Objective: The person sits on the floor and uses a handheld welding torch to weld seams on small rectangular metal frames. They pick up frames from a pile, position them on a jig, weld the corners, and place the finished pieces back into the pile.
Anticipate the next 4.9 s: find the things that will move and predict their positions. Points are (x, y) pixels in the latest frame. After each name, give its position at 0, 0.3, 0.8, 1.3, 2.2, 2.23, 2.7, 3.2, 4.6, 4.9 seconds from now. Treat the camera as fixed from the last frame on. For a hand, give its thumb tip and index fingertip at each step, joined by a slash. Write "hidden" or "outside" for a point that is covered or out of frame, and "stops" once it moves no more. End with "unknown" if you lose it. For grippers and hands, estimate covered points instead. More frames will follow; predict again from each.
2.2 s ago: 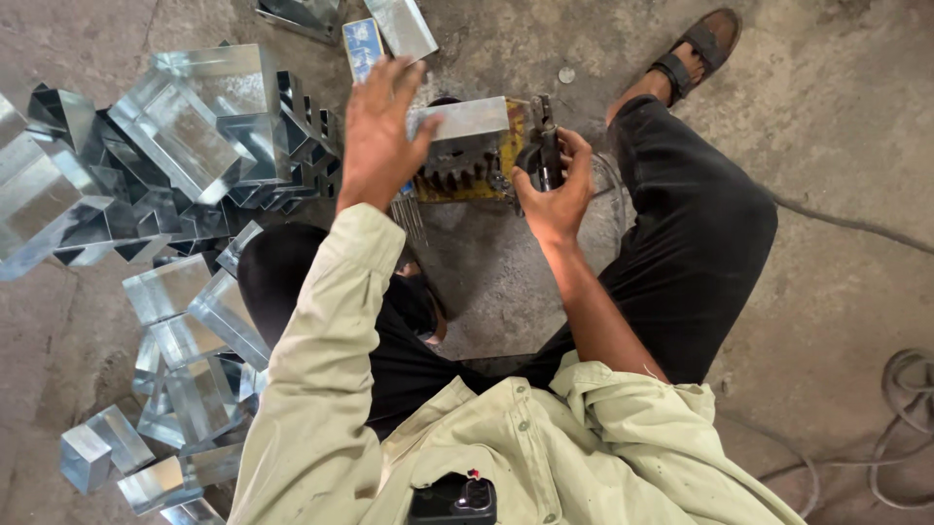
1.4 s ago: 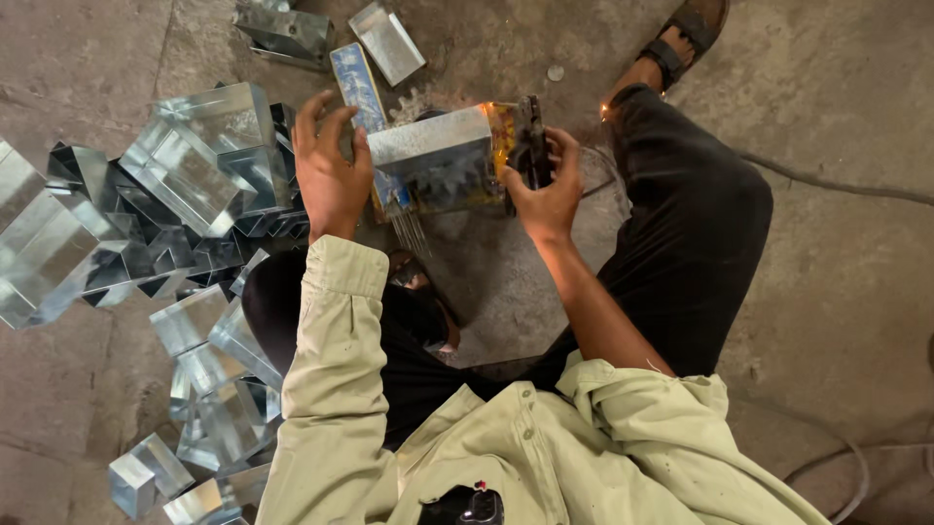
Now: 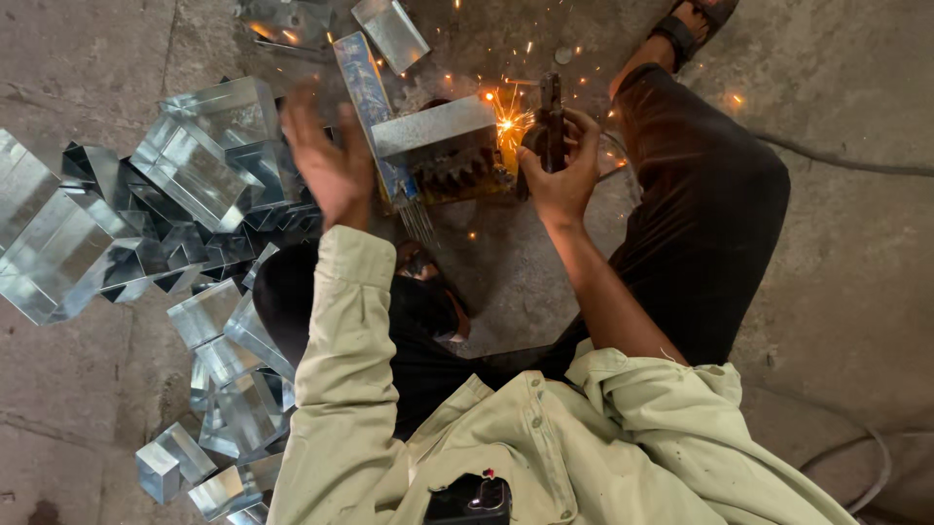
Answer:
black welding electrode holder: (552, 128) (549, 130) (538, 134) (524, 141) (516, 150) (515, 150) (532, 136) (535, 135) (530, 142) (527, 139)
rectangular galvanized metal frame: (433, 131) (433, 130) (403, 113) (416, 110) (403, 115) (403, 115) (411, 111) (416, 129) (428, 140) (428, 140)
left hand: (347, 109)/(318, 79) (452, 154)/(431, 102) (405, 115)/(401, 118) (421, 117)/(415, 110) (360, 117)/(366, 135) (359, 116)/(365, 135) (361, 124)/(376, 142) (406, 110)/(415, 104) (370, 88)/(364, 70) (368, 92)/(362, 73)
right hand: (523, 149)/(562, 113) (517, 151)/(558, 116) (511, 155)/(548, 117) (499, 168)/(530, 126) (490, 179)/(515, 140) (490, 180)/(516, 139) (508, 162)/(534, 121) (511, 159)/(543, 118) (506, 166)/(537, 125) (508, 169)/(526, 133)

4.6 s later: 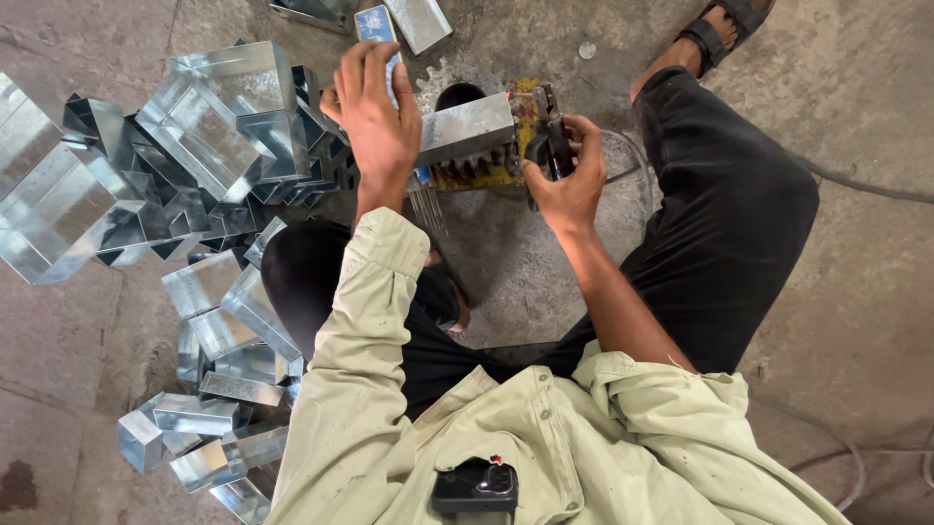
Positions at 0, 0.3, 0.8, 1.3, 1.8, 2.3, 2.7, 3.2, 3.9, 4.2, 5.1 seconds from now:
black welding electrode holder: (555, 139) (553, 135) (562, 132) (558, 128) (567, 130) (551, 140) (548, 141) (546, 142) (582, 128) (578, 132) (563, 136)
rectangular galvanized metal frame: (455, 128) (455, 128) (455, 128) (455, 128) (455, 109) (440, 93) (440, 92) (435, 94) (454, 94) (450, 99) hidden
left hand: (400, 68)/(395, 49) (397, 72)/(392, 52) (384, 59)/(376, 37) (380, 64)/(373, 39) (457, 130)/(436, 97) (434, 95)/(438, 101) (432, 97)/(427, 114) (357, 80)/(356, 100) (376, 88)/(370, 97) (424, 110)/(417, 112) (223, 95)/(144, 98)
right hand: (527, 161)/(564, 122) (529, 164)/(553, 129) (538, 156)/(578, 117) (534, 154)/(571, 114) (538, 151)/(577, 115) (522, 162)/(561, 120) (523, 166)/(554, 126) (519, 166)/(551, 124) (554, 154)/(591, 117) (550, 152)/(587, 115) (538, 156)/(572, 124)

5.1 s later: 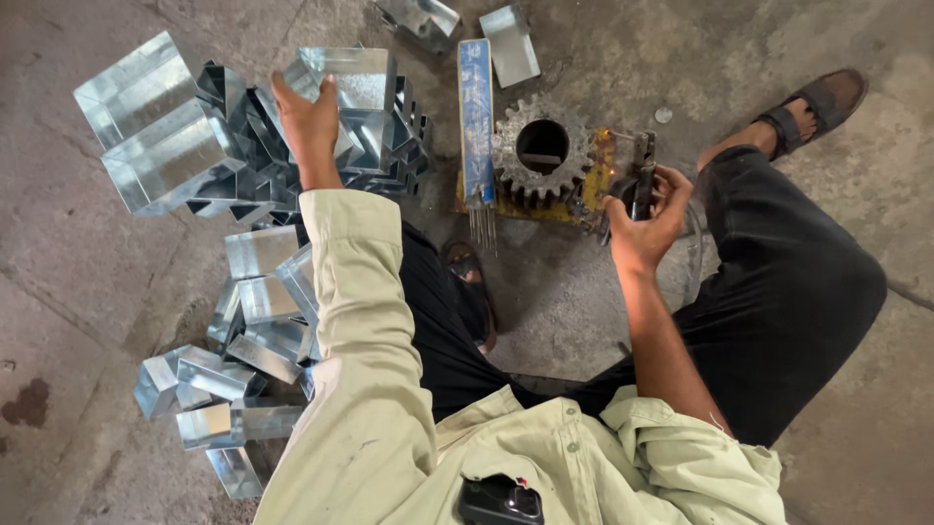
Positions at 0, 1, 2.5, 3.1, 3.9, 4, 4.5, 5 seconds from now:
black welding electrode holder: (642, 181) (648, 178) (647, 172) (642, 177) (641, 175) (640, 174) (648, 172) (660, 166)
rectangular galvanized metal frame: (311, 109) (552, 140) (554, 139) (554, 139) (554, 139) (554, 139) (554, 139) (558, 131)
left hand: (332, 77)/(264, 65) (553, 162)/(546, 110) (507, 130)/(504, 101) (506, 132)/(506, 103) (505, 130)/(505, 103) (504, 130)/(503, 104) (505, 129)/(502, 87) (542, 158)/(566, 107)
right hand: (613, 195)/(654, 171) (616, 187)/(664, 166) (612, 185)/(662, 162) (610, 190)/(656, 167) (609, 191)/(653, 165) (609, 193)/(654, 164) (616, 189)/(662, 162) (624, 180)/(676, 158)

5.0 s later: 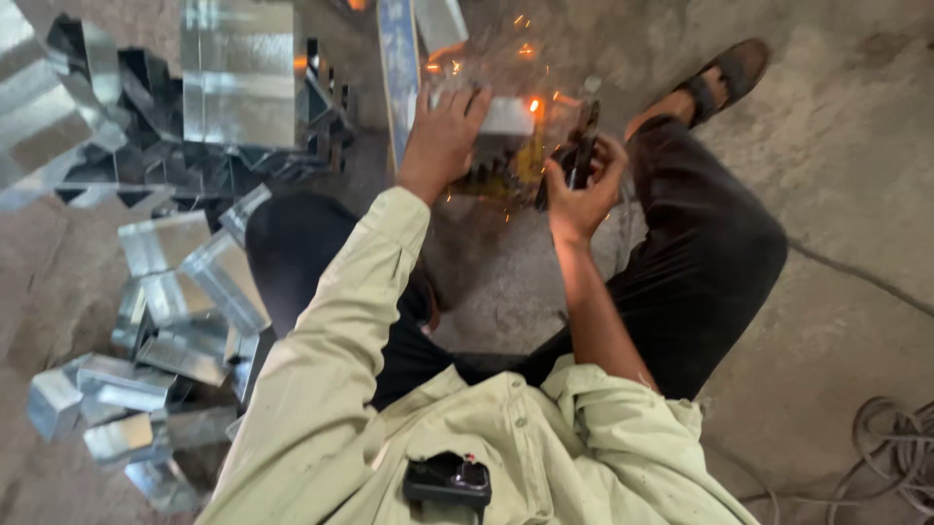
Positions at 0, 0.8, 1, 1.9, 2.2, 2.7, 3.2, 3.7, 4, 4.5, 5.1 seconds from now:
black welding electrode holder: (581, 146) (562, 154) (562, 154) (557, 156) (568, 153) (586, 147) (589, 151) (573, 153) (566, 153) stops
rectangular galvanized metal frame: (479, 117) (463, 96) (462, 96) (462, 99) (464, 98) (465, 96) (463, 104) (469, 128) (476, 127) stops
left hand: (467, 146)/(484, 91) (455, 100)/(463, 109) (453, 100)/(460, 121) (392, 78)/(405, 107) (391, 81)/(404, 111) (450, 91)/(470, 105) (468, 143)/(478, 135) (479, 118)/(491, 103) (466, 88)/(475, 70) (433, 78)/(428, 44) (435, 78)/(431, 38)
right hand: (549, 162)/(595, 137) (532, 171)/(574, 139) (532, 172)/(573, 139) (533, 180)/(558, 140) (541, 171)/(575, 135) (554, 164)/(597, 137) (556, 164)/(602, 139) (542, 171)/(585, 139) (537, 173)/(576, 140) (535, 172)/(572, 140) (539, 173)/(560, 151)

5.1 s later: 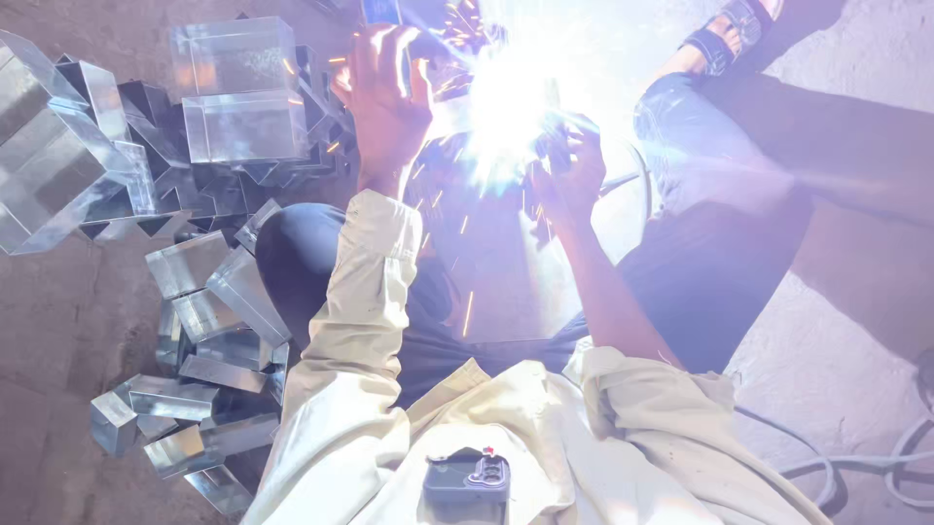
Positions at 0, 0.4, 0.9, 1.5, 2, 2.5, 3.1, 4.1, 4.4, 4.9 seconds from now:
black welding electrode holder: (555, 134) (557, 130) (553, 133) (570, 134) (557, 135) (567, 130) (580, 125) (555, 131) stops
rectangular galvanized metal frame: (464, 121) (464, 121) (464, 121) (464, 121) (464, 121) (466, 121) (469, 121) (458, 74) stops
left hand: (416, 68)/(408, 28) (415, 64)/(406, 29) (414, 65)/(408, 33) (416, 67)/(410, 33) (415, 67)/(411, 35) (417, 68)/(410, 33) (476, 144)/(461, 99) (449, 84)/(454, 95) (435, 85)/(446, 106) (423, 81)/(434, 101)
right hand: (532, 158)/(552, 133) (531, 152)/(567, 115) (529, 154)/(565, 117) (541, 148)/(581, 113) (528, 154)/(566, 119) (533, 153)/(571, 118) (548, 144)/(592, 112) (525, 153)/(564, 115) (526, 154)/(563, 117) (529, 158)/(558, 121)

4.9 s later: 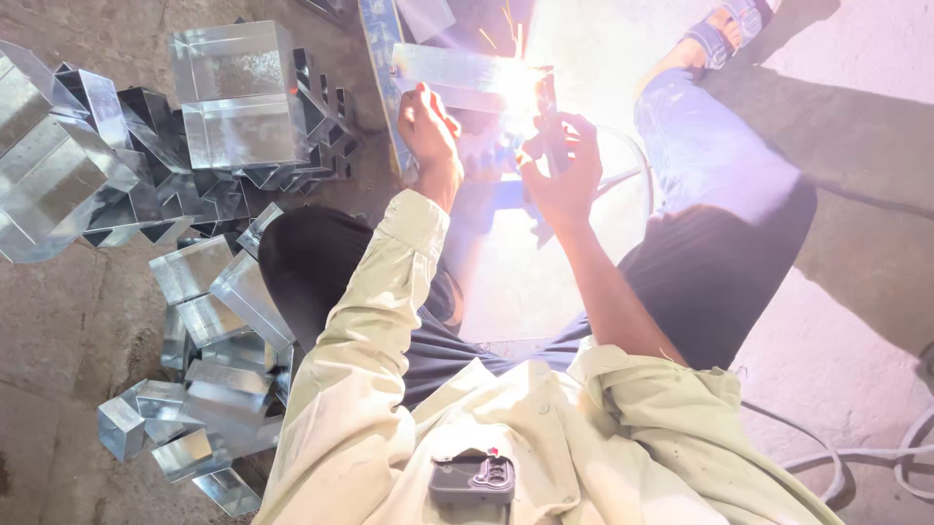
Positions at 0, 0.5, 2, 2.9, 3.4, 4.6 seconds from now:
black welding electrode holder: (550, 128) hidden (584, 165) (553, 166) (559, 164) (541, 129)
rectangular galvanized metal frame: hidden hidden (235, 310) (286, 280) (233, 268) (450, 101)
left hand: (419, 82)/(431, 102) (408, 85)/(415, 96) (178, 120)/(165, 98) (343, 271)/(332, 267) (305, 294)/(276, 272) (453, 114)/(437, 49)
right hand: (526, 158)/(555, 120) (531, 154)/(569, 116) (617, 127)/(613, 116) (556, 136)/(550, 152) (560, 137)/(558, 146) (504, 162)/(555, 112)

